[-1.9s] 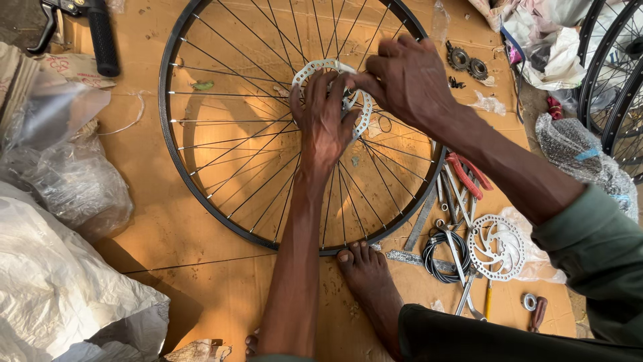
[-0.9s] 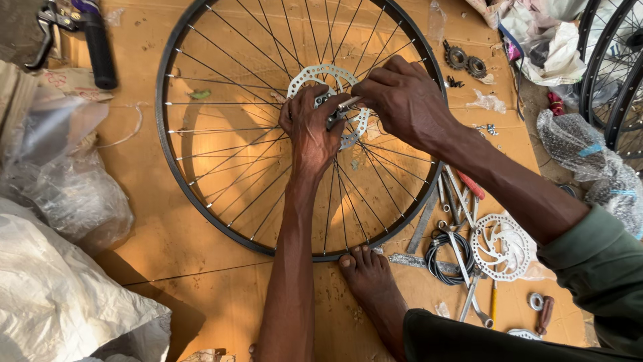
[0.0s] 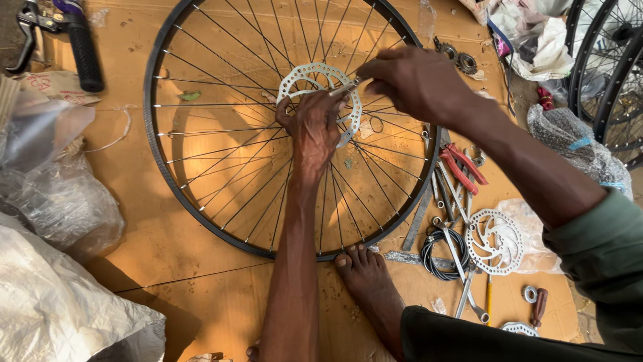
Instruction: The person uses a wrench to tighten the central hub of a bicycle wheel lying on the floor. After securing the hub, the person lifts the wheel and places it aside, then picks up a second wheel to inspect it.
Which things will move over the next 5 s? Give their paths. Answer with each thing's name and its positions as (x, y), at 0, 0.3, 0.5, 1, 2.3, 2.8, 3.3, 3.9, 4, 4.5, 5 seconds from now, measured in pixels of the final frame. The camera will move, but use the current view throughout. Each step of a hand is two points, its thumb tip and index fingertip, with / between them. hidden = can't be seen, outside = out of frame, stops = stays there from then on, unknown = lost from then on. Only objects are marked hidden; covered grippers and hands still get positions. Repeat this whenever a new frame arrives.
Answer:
metal T-handle socket wrench: (347, 87) (340, 84) (341, 99) (345, 94) (330, 76) (340, 102) (339, 98) (338, 84) (338, 73) (348, 90) (326, 83)
right hand: (361, 89)/(358, 70) (341, 101)/(361, 118) (358, 88)/(357, 70) (353, 79)/(369, 70) (349, 90)/(354, 65) (353, 102)/(361, 81) (352, 106)/(359, 76) (342, 90)/(373, 95) (338, 76)/(359, 97) (339, 100)/(362, 122) (330, 89)/(363, 94)

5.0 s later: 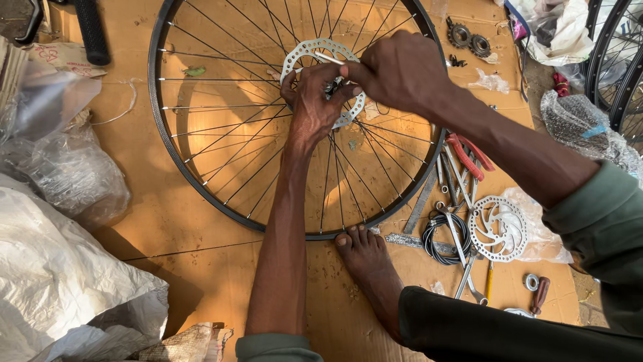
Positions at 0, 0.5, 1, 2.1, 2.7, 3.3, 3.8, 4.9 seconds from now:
metal T-handle socket wrench: (338, 63) (344, 60) (352, 51) (333, 63) (329, 93) (328, 61) (330, 74) (329, 65)
left hand: (357, 85)/(348, 75) (353, 86)/(349, 73) (317, 101)/(316, 67) (326, 109)/(328, 77) (326, 108)/(326, 73) (329, 73)/(334, 72) (334, 76)/(345, 70) (329, 80)/(330, 76)
right hand: (341, 70)/(376, 76) (344, 63)/(369, 80) (355, 43)/(367, 43) (340, 69)/(352, 62) (338, 77)/(330, 80) (344, 54)/(348, 42) (332, 80)/(357, 59) (324, 64)/(363, 74)

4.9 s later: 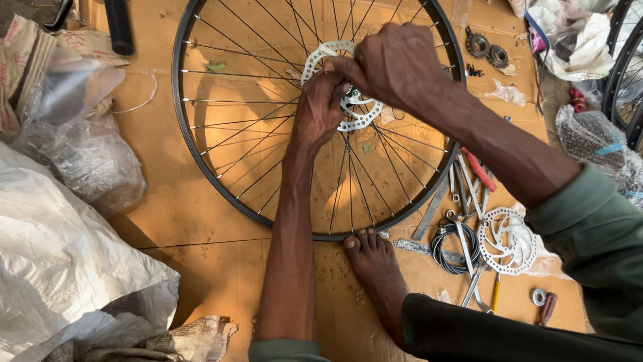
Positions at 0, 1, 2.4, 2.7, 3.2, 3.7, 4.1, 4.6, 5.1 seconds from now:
metal T-handle socket wrench: (347, 66) (336, 74) (345, 67) (344, 85) (344, 66) (353, 83) (336, 73) (368, 59) (363, 56)
left hand: (346, 81)/(347, 77) (349, 79)/(349, 72) (339, 82)/(346, 74) (340, 81)/(344, 78) (350, 81)/(347, 80) (349, 91)/(348, 87) (343, 92)/(349, 82) (362, 104)/(345, 60) (353, 104)/(349, 66)
right hand: (342, 65)/(380, 77) (349, 74)/(382, 75) (356, 251)/(350, 235) (351, 184)/(352, 169) (354, 63)/(346, 31) (371, 76)/(349, 64) (330, 90)/(365, 98) (371, 51)/(375, 41) (367, 56)/(369, 49)

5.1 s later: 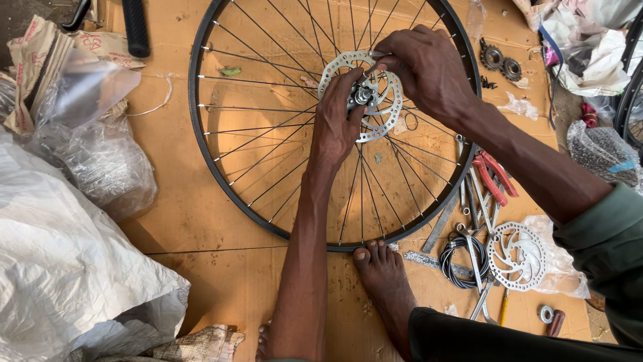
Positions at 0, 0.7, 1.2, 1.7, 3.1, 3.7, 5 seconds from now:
metal T-handle socket wrench: (375, 62) (359, 70) (366, 60) (386, 98) (347, 84) (392, 78) (383, 74)
left hand: (362, 109)/(360, 71) (367, 93)/(363, 72) (359, 82)/(360, 73) (365, 84)/(362, 81) (354, 96)/(349, 70) (375, 115)/(370, 83) (370, 113)/(366, 86)
right hand: (379, 63)/(381, 55) (363, 65)/(369, 63) (366, 48)/(370, 75) (395, 98)/(364, 57) (353, 86)/(355, 75) (399, 81)/(400, 75) (394, 92)/(376, 87)

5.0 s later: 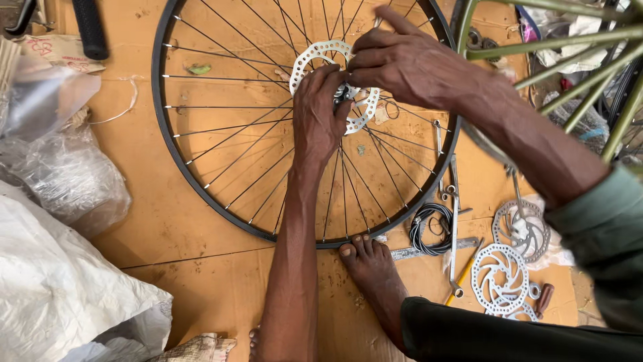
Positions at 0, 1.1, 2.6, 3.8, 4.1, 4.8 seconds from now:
black spoked bicycle wheel with disc rotor: (313, 98) (306, 96) (253, 112) (248, 107) (249, 110) (253, 110)
metal T-handle socket wrench: (360, 62) (343, 62) (289, 70) (309, 66) (305, 69) (318, 70)
left hand: (349, 103)/(343, 75) (325, 94)/(292, 95) (307, 99)/(241, 73) (300, 95)/(240, 71) (295, 99)/(238, 71) (298, 97)/(231, 70)
right hand: (371, 81)/(353, 76) (334, 60)/(355, 77) (271, 75)/(276, 88) (297, 82)/(299, 83) (296, 84)/(301, 84) (313, 80)/(314, 72)

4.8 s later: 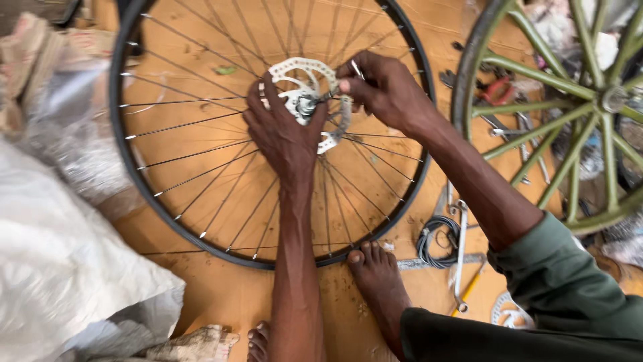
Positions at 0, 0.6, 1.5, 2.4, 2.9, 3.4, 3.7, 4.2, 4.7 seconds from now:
metal T-handle socket wrench: (348, 78) (319, 82) (324, 92) (325, 79) (321, 80) (320, 85) (308, 90) (289, 98) (306, 77)
left hand: (324, 103)/(265, 73) (327, 102)/(270, 75) (332, 107)/(312, 86) (328, 107)/(303, 87) (331, 107)/(307, 85) (328, 105)/(306, 91) (328, 106)/(308, 96) (322, 106)/(306, 91) (323, 109)/(298, 84)
right hand: (342, 87)/(343, 81) (323, 81)/(322, 73) (321, 92)/(311, 79) (330, 84)/(309, 86) (340, 70)/(322, 69) (325, 114)/(305, 89) (298, 101)/(325, 92) (294, 85)/(314, 83) (306, 97)/(317, 86)

